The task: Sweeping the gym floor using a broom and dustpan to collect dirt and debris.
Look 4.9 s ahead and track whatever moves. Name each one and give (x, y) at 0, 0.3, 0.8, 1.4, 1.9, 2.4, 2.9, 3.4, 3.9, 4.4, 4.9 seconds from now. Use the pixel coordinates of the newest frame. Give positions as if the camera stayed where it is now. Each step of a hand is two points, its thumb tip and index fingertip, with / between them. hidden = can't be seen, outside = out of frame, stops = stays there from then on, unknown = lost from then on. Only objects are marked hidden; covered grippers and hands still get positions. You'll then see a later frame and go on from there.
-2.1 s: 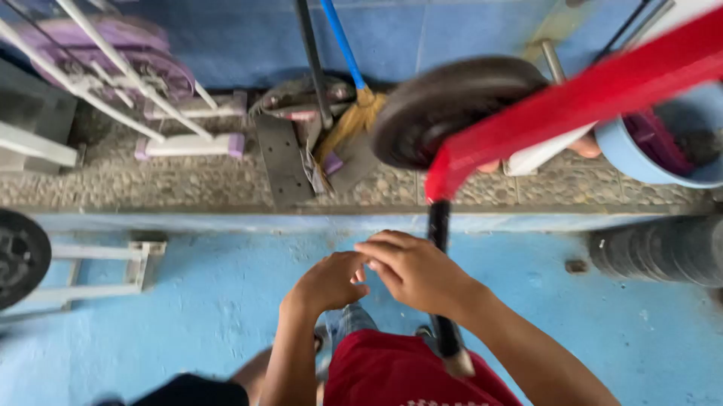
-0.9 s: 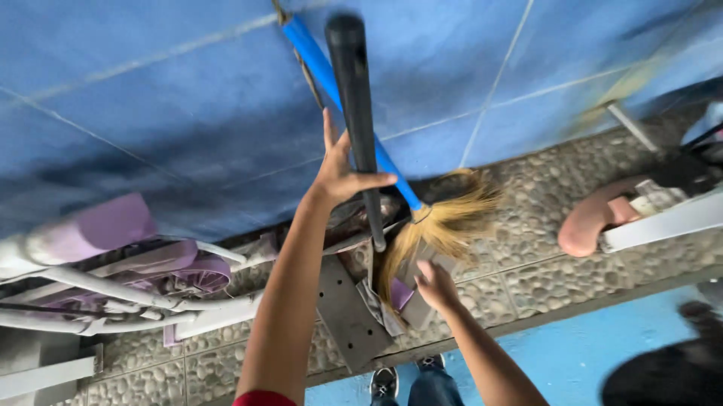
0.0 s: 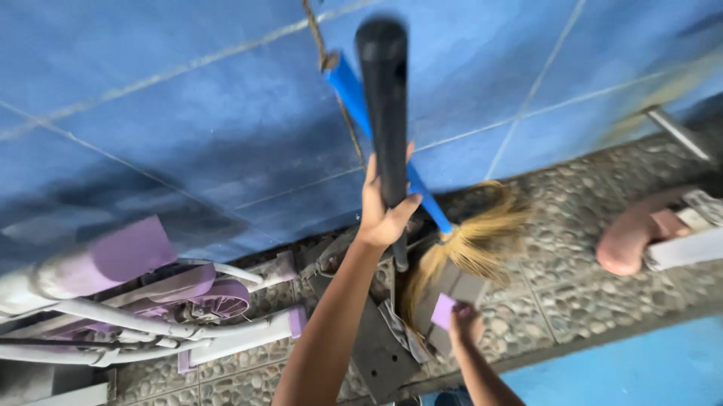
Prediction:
straw broom with blue handle: (435, 214) (485, 256) outside outside outside outside outside outside outside outside outside
gray dustpan with long black handle: (441, 299) (476, 335) outside outside outside outside outside outside outside outside outside
small purple square pad: (445, 311) (474, 317) outside hidden hidden hidden outside outside outside outside outside
left hand: (413, 200)/(404, 147) (457, 253)/(461, 215) outside outside outside outside outside outside outside outside outside
right hand: (460, 305)/(456, 305) (505, 299)/(492, 294) outside outside outside outside outside outside outside outside outside

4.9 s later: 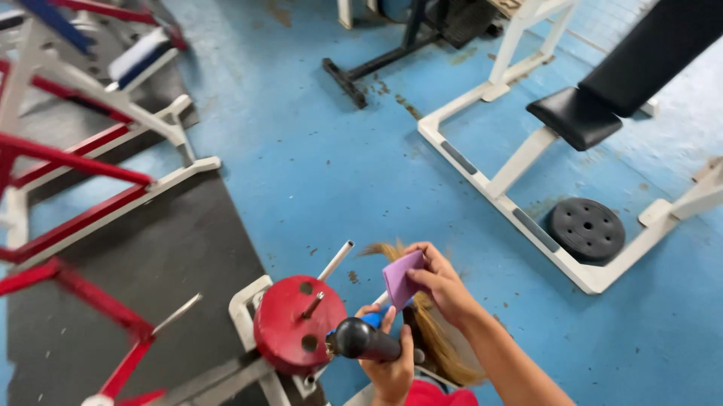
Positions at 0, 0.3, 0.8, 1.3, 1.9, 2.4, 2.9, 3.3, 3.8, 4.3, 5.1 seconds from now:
straw broom with blue handle: (378, 318) (402, 213) (397, 191) (406, 127) (414, 128) (400, 142) (405, 70) (410, 36) (380, 95) (332, 100) (347, 128)
gray dustpan with long black handle: (443, 344) (452, 228) (430, 183) (430, 119) (415, 147) (378, 126) (355, 100) (342, 79) (327, 111) (319, 143) (312, 162)
small purple square pad: (403, 277) (441, 230) hidden hidden (564, 110) stops
left hand: (409, 334)/(396, 314) (410, 233)/(398, 220) (395, 203)/(388, 194) (432, 138)/(430, 133) (457, 147)/(441, 145) (374, 129)/(372, 132) (350, 112)/(351, 119) (333, 85)/(335, 88) (335, 112)/(335, 114) (326, 147)/(318, 149) (322, 165)/(323, 169)
right hand: (409, 279)/(404, 259) (453, 192)/(450, 180) unknown

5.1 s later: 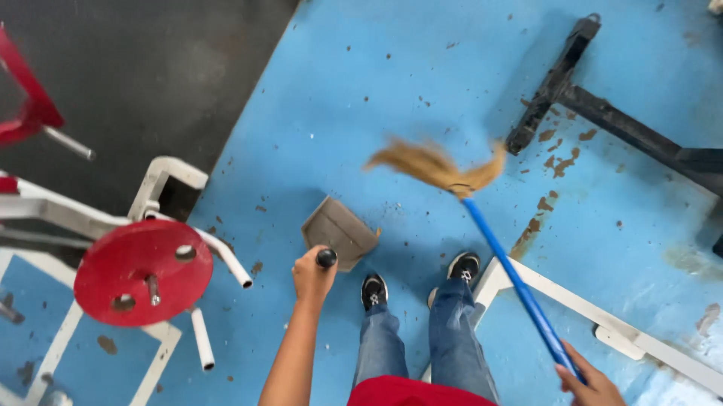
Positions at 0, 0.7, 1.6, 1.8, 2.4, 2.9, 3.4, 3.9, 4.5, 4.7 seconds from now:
straw broom with blue handle: (477, 217) (428, 280) (400, 306) (417, 307) (413, 313) (493, 262) (412, 260) (493, 345) outside (422, 403)
gray dustpan with long black handle: (340, 232) (354, 238) (386, 247) (397, 246) (373, 229) (362, 215) (362, 217) (409, 235) (473, 328) (482, 330)
left hand: (332, 257)/(331, 257) (349, 276)/(347, 267) (371, 278)/(359, 263) (362, 269)/(359, 256) (339, 263)/(347, 247) (311, 241)/(311, 229) (328, 239)/(315, 232) (334, 263)/(335, 249) (418, 327)/(433, 320) (429, 337)/(449, 333)
right hand: (560, 363)/(564, 344) (449, 367)/(451, 355) (416, 393)/(419, 378) outside (414, 390)/(415, 378) (515, 398)/(518, 385) (432, 326)/(433, 315) outside outside outside

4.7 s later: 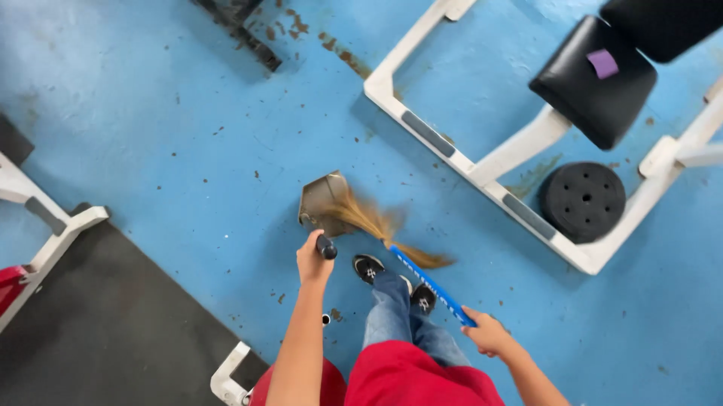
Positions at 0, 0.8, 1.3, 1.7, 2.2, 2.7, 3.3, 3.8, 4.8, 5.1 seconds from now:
straw broom with blue handle: (404, 259) (524, 295) (411, 191) (468, 165) (441, 125) (373, 114) outside outside outside outside
gray dustpan with long black handle: (325, 203) (366, 144) (360, 115) (359, 116) (340, 107) (311, 101) outside outside outside outside
left hand: (329, 250)/(322, 233) (315, 159)/(311, 148) (321, 132)/(316, 123) (307, 130)/(297, 128) (284, 140)/(273, 142) (273, 130)/(268, 139) (308, 34)/(303, 42) outside outside outside
right hand: (469, 332)/(464, 312) (511, 334)/(508, 337) (449, 284)/(453, 262) (470, 234)/(480, 224) (488, 196)/(489, 185) (460, 145)/(451, 139) outside outside outside outside

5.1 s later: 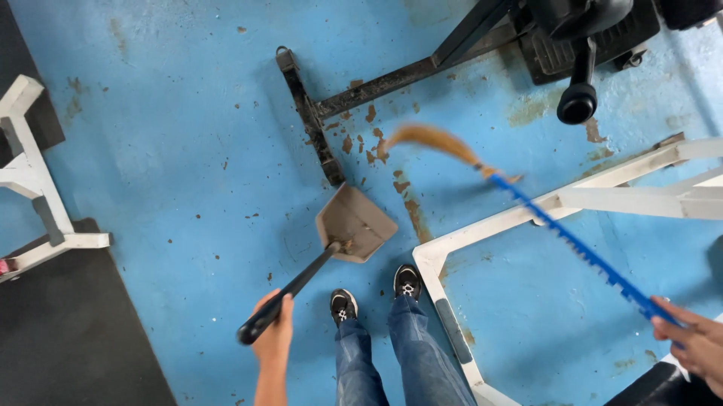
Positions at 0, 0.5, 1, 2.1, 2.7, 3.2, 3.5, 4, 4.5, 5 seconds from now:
straw broom with blue handle: (513, 191) (523, 139) (456, 140) (547, 179) (527, 210) (719, 187) (516, 215) (434, 305) (404, 282) (386, 317)
gray dustpan with long black handle: (354, 223) (304, 226) (322, 222) (348, 229) (389, 236) (369, 251) (380, 256) (346, 293) (264, 323) (264, 332)
left hand: (290, 297)/(281, 291) (251, 311)/(240, 308) (297, 291)/(287, 285) (307, 294)/(298, 284) (343, 295)/(336, 285) (304, 333)/(298, 323) (334, 337)/(325, 329) (298, 353)/(291, 346) (218, 390)/(209, 387) outside/(216, 403)
right hand: (655, 319)/(652, 294) (540, 182)/(538, 184) (504, 206)/(502, 195) (572, 254)/(576, 245) (666, 395)/(658, 366) (666, 260)/(674, 254) (508, 319)/(521, 296) outside/(565, 399) (422, 361)/(426, 337) outside

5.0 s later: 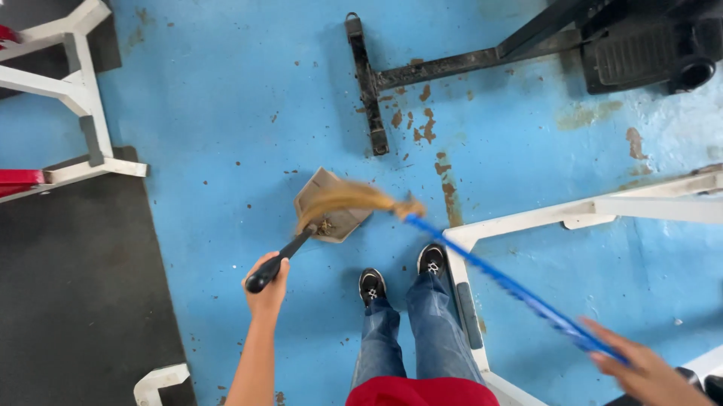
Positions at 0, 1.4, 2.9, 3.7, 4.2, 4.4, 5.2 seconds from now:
straw broom with blue handle: (432, 231) (480, 233) outside outside (289, 380) (288, 381) outside
gray dustpan with long black handle: (331, 208) (358, 263) outside outside outside outside outside
left hand: (285, 264)/(279, 258) (341, 305)/(333, 299) outside outside outside outside outside
right hand: (584, 351)/(581, 323) (512, 311)/(518, 293) outside outside outside/(368, 390) (341, 403)/(345, 390) outside

